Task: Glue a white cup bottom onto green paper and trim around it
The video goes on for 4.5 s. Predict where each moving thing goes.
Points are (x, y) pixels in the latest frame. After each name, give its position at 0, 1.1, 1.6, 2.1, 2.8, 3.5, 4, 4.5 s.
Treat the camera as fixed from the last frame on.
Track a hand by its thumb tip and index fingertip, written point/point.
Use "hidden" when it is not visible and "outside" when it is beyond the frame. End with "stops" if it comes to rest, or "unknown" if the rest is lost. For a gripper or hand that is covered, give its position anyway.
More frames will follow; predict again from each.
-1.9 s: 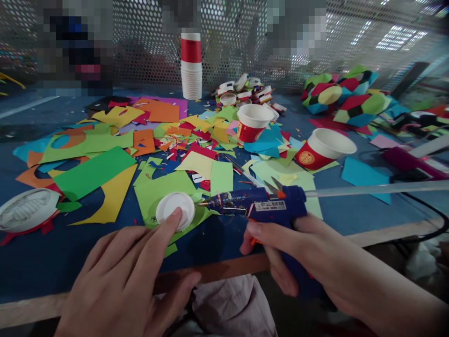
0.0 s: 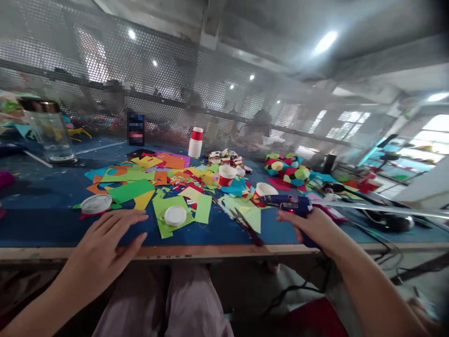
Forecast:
blue hot glue gun: (295, 206) hidden (268, 216) (266, 223) (268, 223) stops
green paper with white cup bottom: (174, 214) (174, 214) (174, 214) (174, 214) (174, 214) (174, 216) (176, 218) (179, 201)
left hand: (143, 236)/(147, 220) (152, 220)/(155, 203) (157, 216)/(160, 200) (159, 219)/(162, 202) (160, 212)/(164, 196) (178, 211)/(183, 206) (179, 205)/(178, 207) (181, 188)/(178, 192)

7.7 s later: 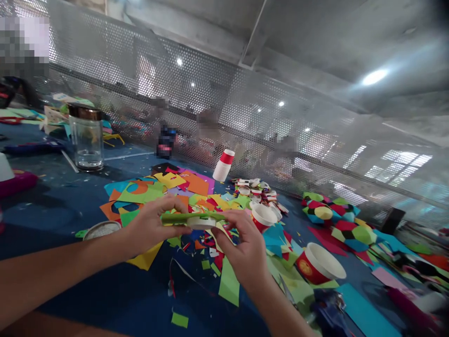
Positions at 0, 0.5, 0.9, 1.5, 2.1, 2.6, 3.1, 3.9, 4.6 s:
green paper with white cup bottom: (198, 220) (190, 232) (190, 236) (192, 241) (193, 246) (195, 246) (195, 241) (184, 195) (183, 194)
left hand: (191, 227)/(184, 218) (168, 223)/(183, 229) (170, 225)/(183, 236) (167, 246)/(184, 259) (167, 247)/(188, 265) (170, 248)/(184, 260) (165, 236)/(185, 250) (182, 205)/(179, 189) (183, 202)/(179, 187)
right hand: (216, 227)/(216, 220) (225, 224)/(214, 232) (216, 225)/(216, 231) (211, 235)/(213, 235) (216, 237)/(216, 235) (221, 220)/(221, 227) (233, 216)/(235, 228) (238, 214)/(240, 234) (228, 229)/(231, 233)

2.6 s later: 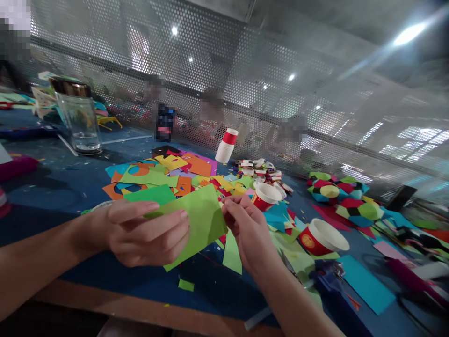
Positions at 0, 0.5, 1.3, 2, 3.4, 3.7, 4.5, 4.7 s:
green paper with white cup bottom: (197, 221) (197, 216) (185, 173) (184, 171) (187, 175) (187, 177) (195, 198) (194, 193)
left hand: (171, 223)/(187, 234) (166, 212)/(187, 224) (183, 182)/(179, 167) (184, 178)/(179, 165) (185, 185)/(182, 169) (185, 188)/(183, 171) (188, 211)/(186, 197) (188, 205)/(185, 193)
right hand: (224, 197)/(224, 204) (237, 192)/(239, 204) (242, 189)/(244, 210) (231, 204)/(234, 208) (239, 204)/(244, 231) (232, 203)/(236, 198) (224, 201)/(223, 220) (234, 203)/(234, 219)

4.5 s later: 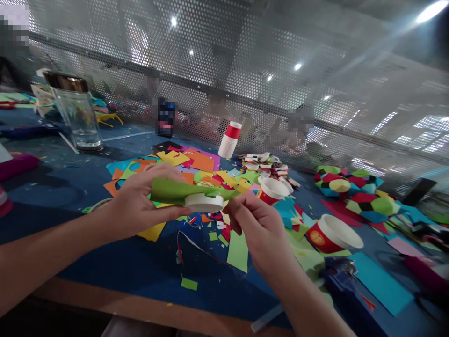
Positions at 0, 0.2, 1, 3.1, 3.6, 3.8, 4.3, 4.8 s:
green paper with white cup bottom: (196, 195) (195, 189) (191, 180) (191, 177) (192, 180) (189, 173) (186, 172) (195, 189)
left hand: (189, 208)/(187, 193) (189, 202)/(185, 189) (191, 199)/(189, 177) (187, 189)/(187, 171) (188, 191)/(188, 173) (186, 185)/(187, 166) (185, 179)/(184, 163) (190, 199)/(192, 175)
right hand: (228, 197)/(226, 217) (238, 200)/(238, 216) (207, 210)/(223, 227) unknown

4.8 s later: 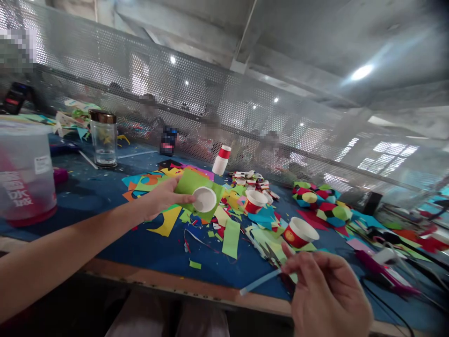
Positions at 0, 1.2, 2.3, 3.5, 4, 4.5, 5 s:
green paper with white cup bottom: (201, 195) (245, 232) (220, 199) (214, 199) (216, 201) (214, 201) (209, 200)
dark-handled scissors: (281, 271) hidden (283, 271) (302, 258) (277, 258) (246, 257) (214, 227)
left hand: (198, 200)/(197, 185) (240, 252)/(229, 200) (216, 213)/(213, 199) (207, 210)/(199, 210) (208, 211)/(198, 208) (205, 212)/(201, 207) (199, 204)/(203, 200)
right hand: (299, 247)/(306, 256) (257, 243)/(264, 222) (279, 271)/(279, 277) (291, 267)/(290, 262) unknown

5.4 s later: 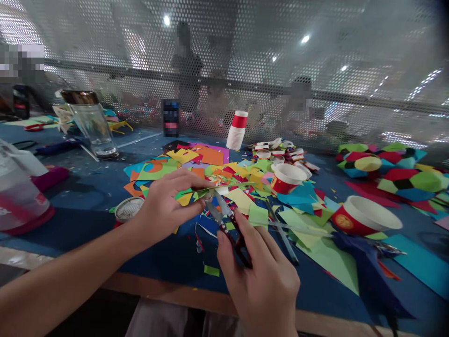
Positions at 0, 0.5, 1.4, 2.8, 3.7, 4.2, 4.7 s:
green paper with white cup bottom: (219, 189) (219, 190) (220, 191) (208, 172) (209, 175) (210, 171) (210, 170)
dark-handled scissors: (229, 227) (234, 231) (240, 231) (222, 237) (262, 244) (238, 235) (230, 234)
left hand: (207, 197)/(214, 187) (210, 199)/(215, 189) (212, 200)/(215, 190) (208, 185)/(209, 171) (207, 185)/(208, 172) (202, 174)/(203, 169) (202, 176)/(203, 167)
right hand: (225, 233)/(234, 209) (228, 236)/(230, 214) (234, 238)/(237, 216) (216, 244)/(224, 221) (250, 247)/(256, 229) (231, 242)/(238, 220) (224, 242)/(232, 219)

